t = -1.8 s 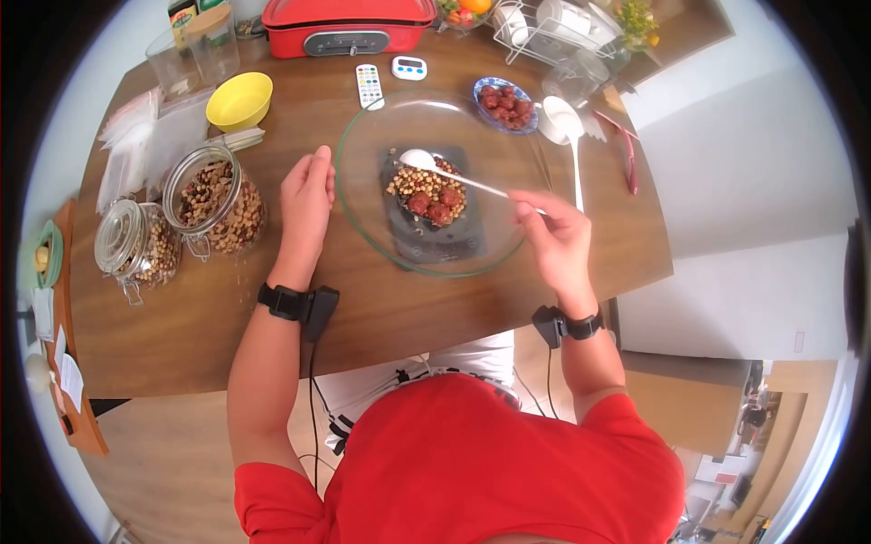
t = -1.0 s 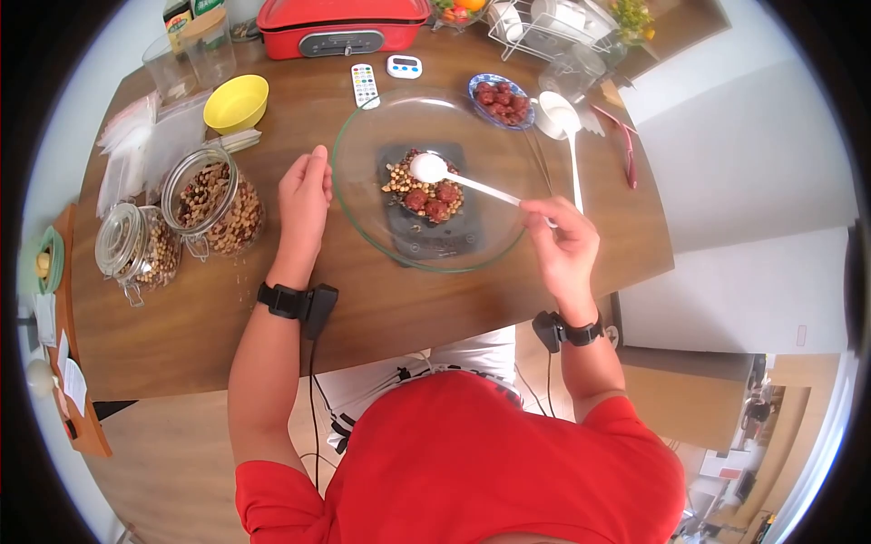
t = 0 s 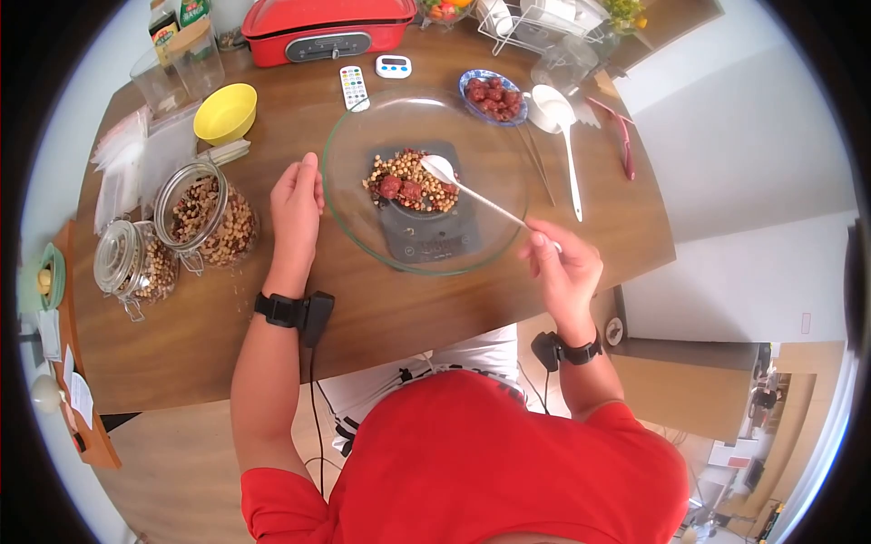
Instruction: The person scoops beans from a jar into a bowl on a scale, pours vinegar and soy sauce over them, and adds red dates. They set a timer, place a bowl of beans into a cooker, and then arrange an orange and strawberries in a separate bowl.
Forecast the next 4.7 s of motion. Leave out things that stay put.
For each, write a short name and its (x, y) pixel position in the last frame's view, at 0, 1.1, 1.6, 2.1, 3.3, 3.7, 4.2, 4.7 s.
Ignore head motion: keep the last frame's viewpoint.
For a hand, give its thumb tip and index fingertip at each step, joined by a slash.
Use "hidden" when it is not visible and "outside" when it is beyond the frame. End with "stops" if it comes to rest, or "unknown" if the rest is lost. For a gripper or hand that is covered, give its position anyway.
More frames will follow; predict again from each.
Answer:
small white long-handled spoon: (485, 201) (480, 177) (481, 181) (476, 166) (422, 199) (472, 218) (495, 233) (504, 233)
right hand: (532, 235)/(526, 221) (518, 215)/(514, 205) (533, 198)/(521, 195) (526, 183)/(515, 179) (488, 234)/(467, 221) (537, 248)/(522, 237) (554, 255)/(547, 247) (562, 252)/(557, 249)

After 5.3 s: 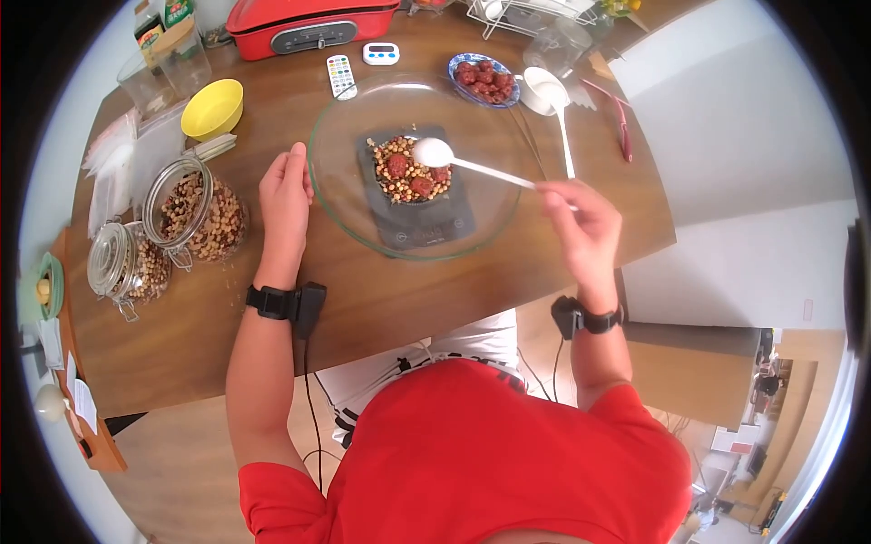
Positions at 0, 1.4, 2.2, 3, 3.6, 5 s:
small white long-handled spoon: (487, 171) (471, 151) (523, 129) (509, 148) stops
left hand: (299, 145)/(306, 175) (297, 145)/(305, 172) (284, 150)/(299, 159) (284, 151)/(297, 168) (283, 146)/(294, 175) (215, 246)/(149, 248)
right hand: (547, 195)/(541, 188) (517, 167)/(512, 163) (554, 163)/(550, 153) (534, 186)/(534, 182) (585, 187)/(576, 193) (585, 191)/(575, 195)

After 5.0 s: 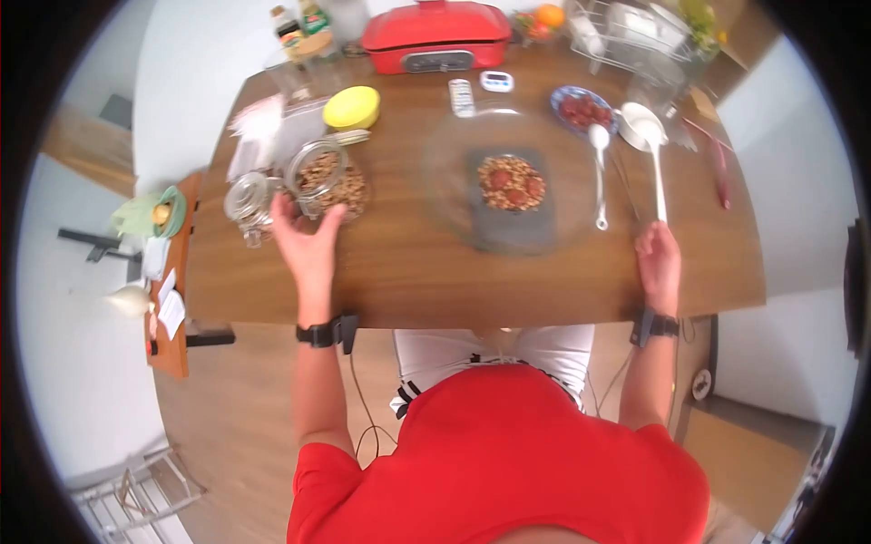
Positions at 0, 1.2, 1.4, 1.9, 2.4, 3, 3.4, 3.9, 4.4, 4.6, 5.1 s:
white digital timer with blue buttons: (497, 82) (497, 82) (497, 82) (497, 82) (497, 82) (497, 82) (497, 82) (498, 70) (527, 117) (523, 125) (521, 105)
open glass jar of mixed beans: (328, 181) (306, 184) stops
left hand: (339, 206)/(285, 195) (327, 198)/(270, 190) (326, 228)/(286, 221) (392, 146)/(398, 152) (393, 150)/(398, 156) (393, 150)/(399, 154) (398, 153)/(403, 158) (402, 154)/(407, 160) (403, 136)/(411, 130) (470, 133)/(470, 110) (510, 116)/(507, 79)
right hand: (664, 224)/(655, 226) (575, 91)/(567, 103) (524, 54)/(528, 66) (460, 26)/(472, 25) (425, 16)/(432, 12) (480, 55)/(490, 51) (508, 87)/(511, 73) (505, 84)/(504, 64) (530, 141)/(526, 96) (531, 151)/(527, 102) (536, 127)/(528, 74)

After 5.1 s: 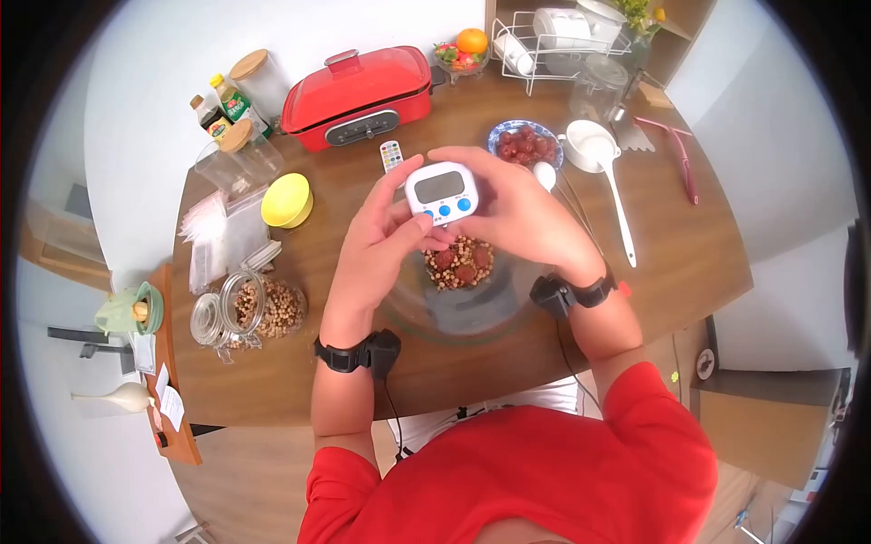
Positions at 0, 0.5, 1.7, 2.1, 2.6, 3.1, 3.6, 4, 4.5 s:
left hand: (428, 217)/(420, 164) (427, 210)/(418, 162) (412, 201)/(417, 160) (412, 200)/(416, 162) (413, 199)/(417, 161) (424, 211)/(419, 161) (423, 214)/(417, 164) (425, 212)/(416, 164) (433, 218)/(416, 168)
right hand: (460, 222)/(439, 160) (451, 220)/(434, 165) (445, 212)/(436, 168) (458, 208)/(440, 165) (465, 203)/(442, 167) (465, 203)/(440, 167) (468, 206)/(439, 168) (466, 205)/(438, 170) (459, 214)/(430, 174)

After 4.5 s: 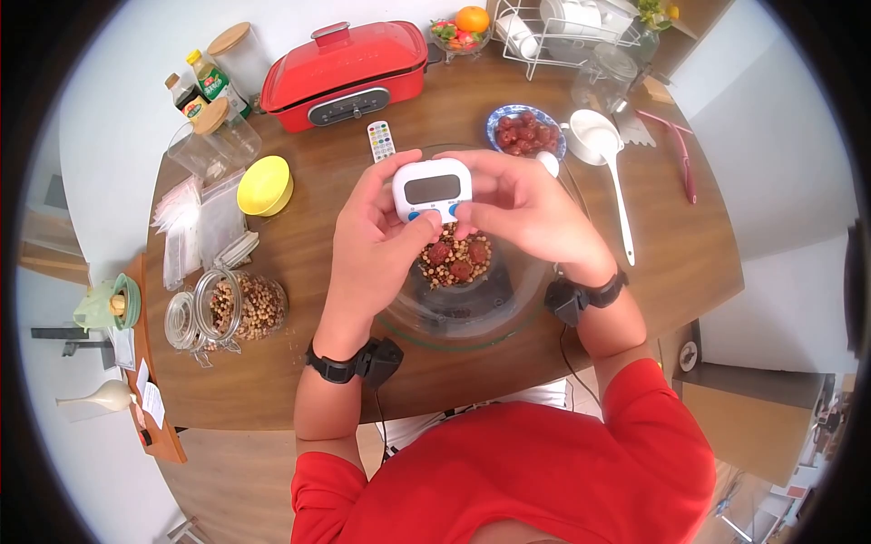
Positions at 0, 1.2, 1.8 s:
white digital timer with blue buttons: (433, 190) (465, 72) (425, 110)
left hand: (436, 215)/(415, 154) (262, 181)/(264, 150) (273, 172)/(273, 148)
right hand: (466, 212)/(433, 163) (478, 73)/(474, 70) (434, 108)/(435, 110)

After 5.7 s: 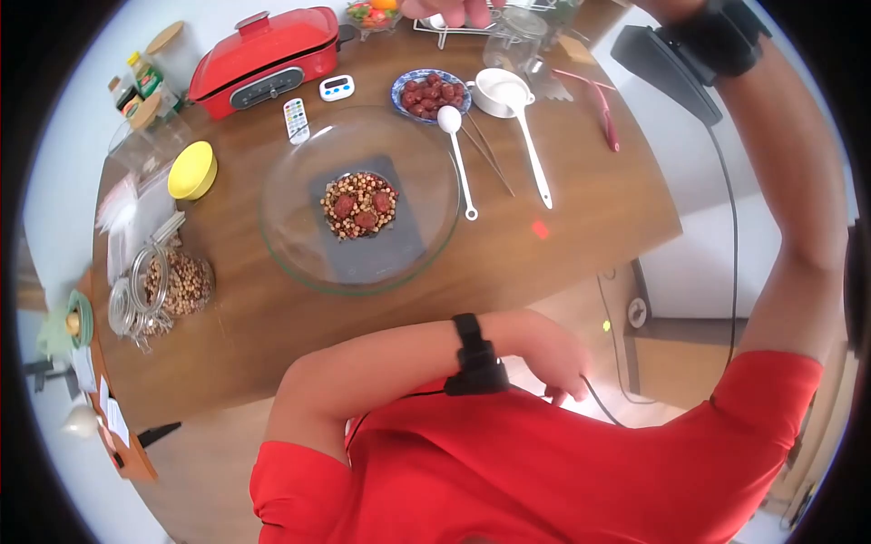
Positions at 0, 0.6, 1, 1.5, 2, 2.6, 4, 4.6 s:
red cooker lid: (261, 45) (261, 45) (261, 45) (261, 45) (261, 45) (254, 48) outside outside
blue-and-white bowl of beans: hidden hidden hidden hidden hidden hidden (257, 42) (216, 64)
left hand: (583, 401)/(565, 403) (592, 371)/(576, 371) (346, 298)/(370, 245) (222, 49)/(243, 51) (256, 37)/(276, 42) (197, 81)/(205, 83) (238, 56)/(241, 59) (192, 91)/(202, 84)
right hand: (417, 10)/(440, 16) outside/(394, 2) outside outside outside (247, 22)/(251, 3) outside outside

